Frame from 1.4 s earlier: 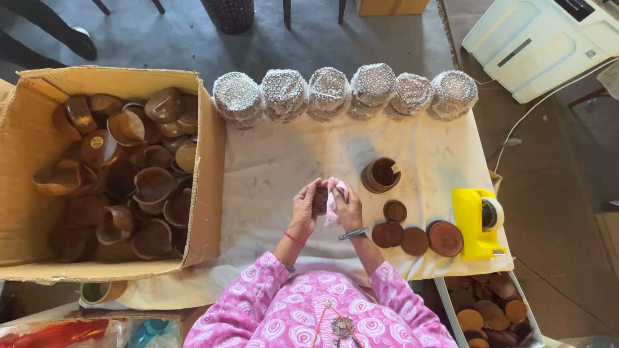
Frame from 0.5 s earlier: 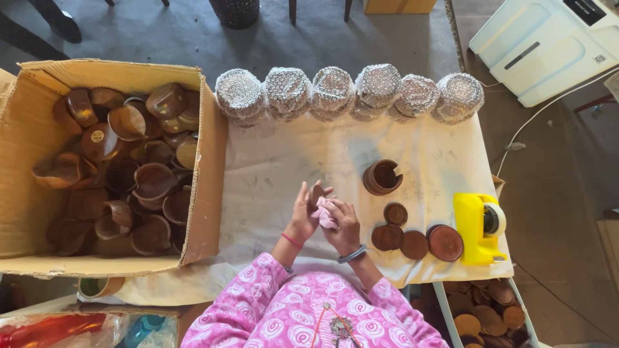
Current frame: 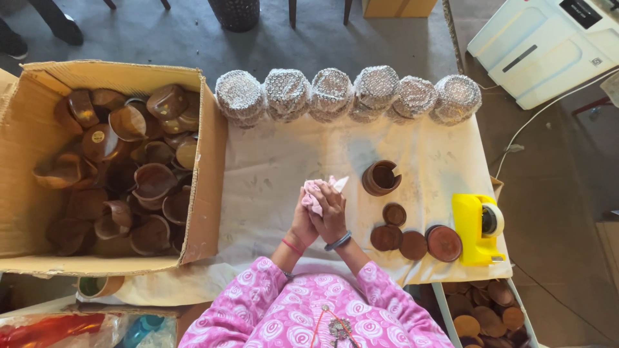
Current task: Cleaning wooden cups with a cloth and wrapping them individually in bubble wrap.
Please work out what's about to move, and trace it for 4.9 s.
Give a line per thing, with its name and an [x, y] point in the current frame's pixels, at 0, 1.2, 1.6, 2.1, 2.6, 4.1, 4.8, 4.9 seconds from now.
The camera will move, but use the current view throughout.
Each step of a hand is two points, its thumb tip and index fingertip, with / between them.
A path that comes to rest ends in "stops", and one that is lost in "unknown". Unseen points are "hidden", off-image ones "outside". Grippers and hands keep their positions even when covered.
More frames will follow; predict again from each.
pink cloth: [315, 195] [317, 211] [323, 191] [320, 192] [324, 189] [348, 212] [342, 213] [328, 211]
round wooden coaster: hidden [309, 198] [312, 201] [312, 202] [318, 206] [330, 198] [311, 202] [312, 204]
left hand: [302, 188]/[325, 183] [305, 187]/[312, 181] [302, 187]/[321, 183] [303, 188]/[321, 181] [317, 190]/[325, 195] [323, 197]/[323, 193] [296, 185]/[315, 181] [301, 186]/[323, 183]
right hand: [308, 208]/[309, 188] [319, 206]/[319, 198] [319, 196]/[324, 180] [319, 196]/[323, 179] [322, 193]/[322, 177] [342, 200]/[341, 195] [334, 213]/[338, 198] [324, 212]/[329, 197]

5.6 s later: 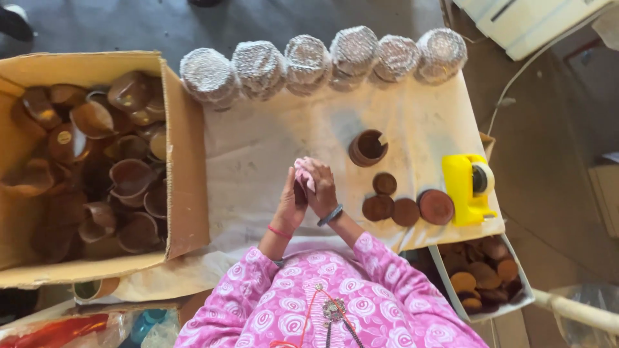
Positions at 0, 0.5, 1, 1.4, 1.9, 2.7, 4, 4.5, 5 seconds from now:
pink cloth: [305, 176] [302, 180] [322, 191] [329, 204] [329, 204] [329, 204] [326, 198] [331, 202] [328, 208]
round wooden coaster: [300, 190] [297, 189] [295, 188] [322, 198] [379, 149] [363, 147] stops
round wooden coaster: [376, 208] [376, 208] [376, 208] [376, 208] [376, 208] [376, 208] [385, 206] [308, 214] [292, 202]
left hand: [290, 170]/[304, 165] [283, 173]/[293, 169] [280, 173]/[289, 163] [310, 187]/[316, 177] [297, 202]/[303, 199] [427, 244]/[446, 231] [318, 200]/[323, 198] [292, 193]/[318, 188] [274, 185]/[299, 178]
right hand: [304, 176]/[299, 161] [291, 183]/[293, 169] [315, 194]/[319, 178] [333, 198]/[331, 192] [385, 149]/[391, 143] [416, 130]/[413, 133] [375, 213]/[390, 191] [330, 190]/[322, 178] [327, 215]/[323, 206]

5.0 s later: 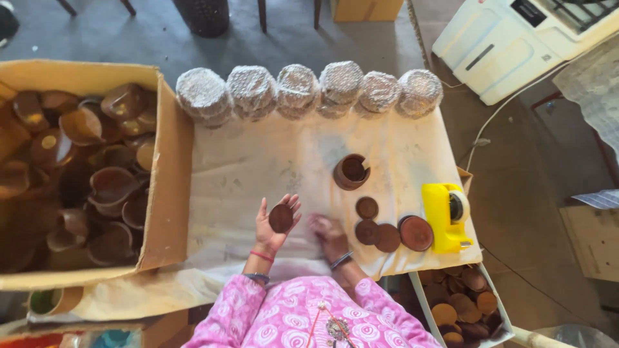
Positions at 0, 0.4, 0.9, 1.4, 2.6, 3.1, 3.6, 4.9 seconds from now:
pink cloth: [316, 226] [290, 209] [286, 209] [291, 194] [296, 191] [286, 192] [283, 194] [311, 211]
round wooden coaster: [280, 218] [287, 221] [286, 218] [286, 215] [290, 212] [279, 214] [280, 216] [302, 200]
left hand: [264, 199]/[289, 195] [280, 195]/[303, 194] [275, 195]/[299, 193] [276, 196]/[294, 192] [279, 195]/[297, 192] [262, 190]/[290, 183] [267, 195]/[292, 189] [296, 208]/[296, 209]
right hand: [315, 234]/[312, 224] [284, 216]/[287, 208] [282, 215]/[285, 202] [285, 201]/[288, 188] [292, 196]/[292, 189] [285, 201]/[288, 187] [281, 203]/[284, 190] [310, 199]/[313, 191]

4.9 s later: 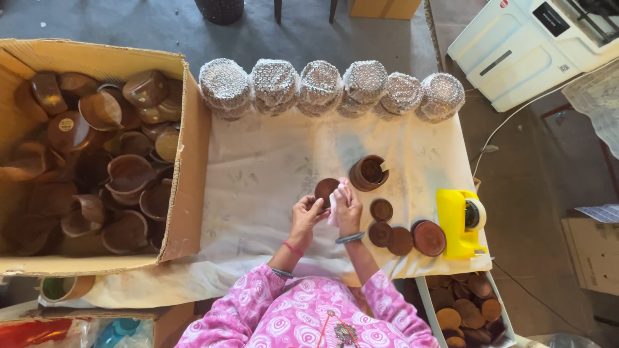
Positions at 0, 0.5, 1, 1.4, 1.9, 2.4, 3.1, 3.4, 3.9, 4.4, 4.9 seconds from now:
pink cloth: [337, 203] [331, 213] [329, 192] [325, 191] [334, 207] [337, 219] [337, 219] [337, 219] [337, 219] [325, 222] [312, 191]
round wooden coaster: [327, 191] [313, 193] [317, 203] [315, 204] [312, 206] [359, 194] [372, 171] stops
round wooden coaster: [381, 210] [381, 210] [381, 210] [381, 210] [381, 210] [381, 210] [381, 210] [381, 210] [364, 203] [293, 214] hidden
left hand: [320, 199]/[320, 200] [297, 186]/[317, 184] [306, 193]/[322, 194] [302, 189]/[325, 186] [300, 190]/[314, 181] [306, 206]/[313, 203] [301, 211]/[310, 211] [301, 211]/[309, 212] [301, 206]/[315, 209] [284, 196]/[307, 194] [296, 192]/[328, 193]
right hand: [336, 191]/[338, 183] [325, 209]/[330, 196] [324, 189]/[327, 179] [308, 202]/[310, 187] [333, 206]/[339, 197] [369, 198]/[370, 197] [405, 201]/[405, 199] [384, 215]/[398, 205] [352, 213]/[371, 198] [321, 229]/[320, 208] [300, 214]/[297, 200]

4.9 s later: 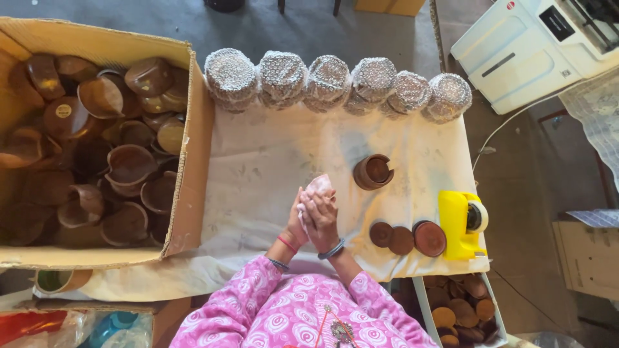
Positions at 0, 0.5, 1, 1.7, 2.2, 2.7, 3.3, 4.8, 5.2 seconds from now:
pink cloth: [317, 189] [315, 191] [315, 189] [312, 212] [322, 192] [325, 198] [325, 188] [336, 212] [327, 218]
round wooden coaster: hidden hidden hidden [306, 199] [307, 209] [311, 203] [309, 202] [326, 198] [318, 201]
left hand: [301, 188]/[332, 191] [297, 186]/[320, 183] [294, 184]/[318, 178] [296, 188]/[307, 187] [301, 188]/[322, 187] [301, 188]/[309, 191] [302, 188]/[320, 186] [319, 200]/[320, 196] [309, 194]/[312, 189]
right hand: [304, 211]/[303, 197] [303, 213]/[303, 198] [304, 211]/[303, 197] [307, 209]/[312, 196] [315, 200]/[317, 187] [325, 193]/[327, 180] [318, 195]/[319, 182] [341, 196]/[336, 196] [324, 212]/[328, 209]

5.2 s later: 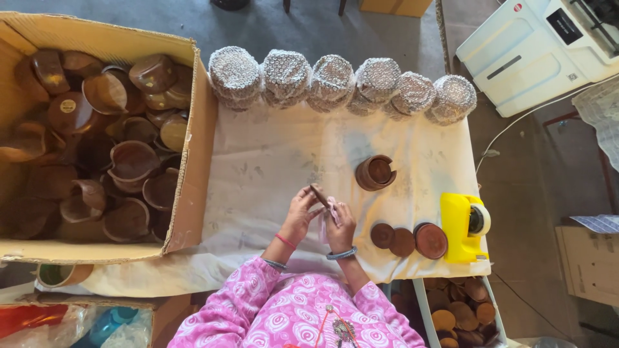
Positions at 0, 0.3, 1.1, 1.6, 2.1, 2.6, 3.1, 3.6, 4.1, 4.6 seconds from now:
pink cloth: [329, 215] [333, 213] [321, 190] [333, 207] [341, 209] [341, 209] [341, 209] [341, 209] [332, 202] [360, 211]
round wooden coaster: [320, 197] [308, 200] [313, 208] [313, 200] [375, 178] [379, 172] stops
round wooden coaster: [383, 236] [383, 236] [383, 236] [383, 236] [383, 236] [383, 236] [383, 236] [374, 224] [299, 208] [302, 207]
left hand: [311, 191]/[314, 186] [292, 183]/[315, 180] [305, 192]/[325, 194] [300, 188]/[317, 180] [304, 202]/[314, 204] [302, 205]/[311, 208] [298, 206]/[307, 209] [299, 204]/[309, 209] [286, 192]/[308, 193] [290, 192]/[309, 190]
right hand: [326, 208]/[330, 206] [327, 210]/[329, 200] [317, 184]/[321, 175] [327, 204]/[337, 190] [383, 185]/[382, 185] [390, 178]/[396, 174] [398, 233]/[403, 229] [360, 236]/[382, 215] [320, 210]/[332, 184] [352, 210]/[362, 196]

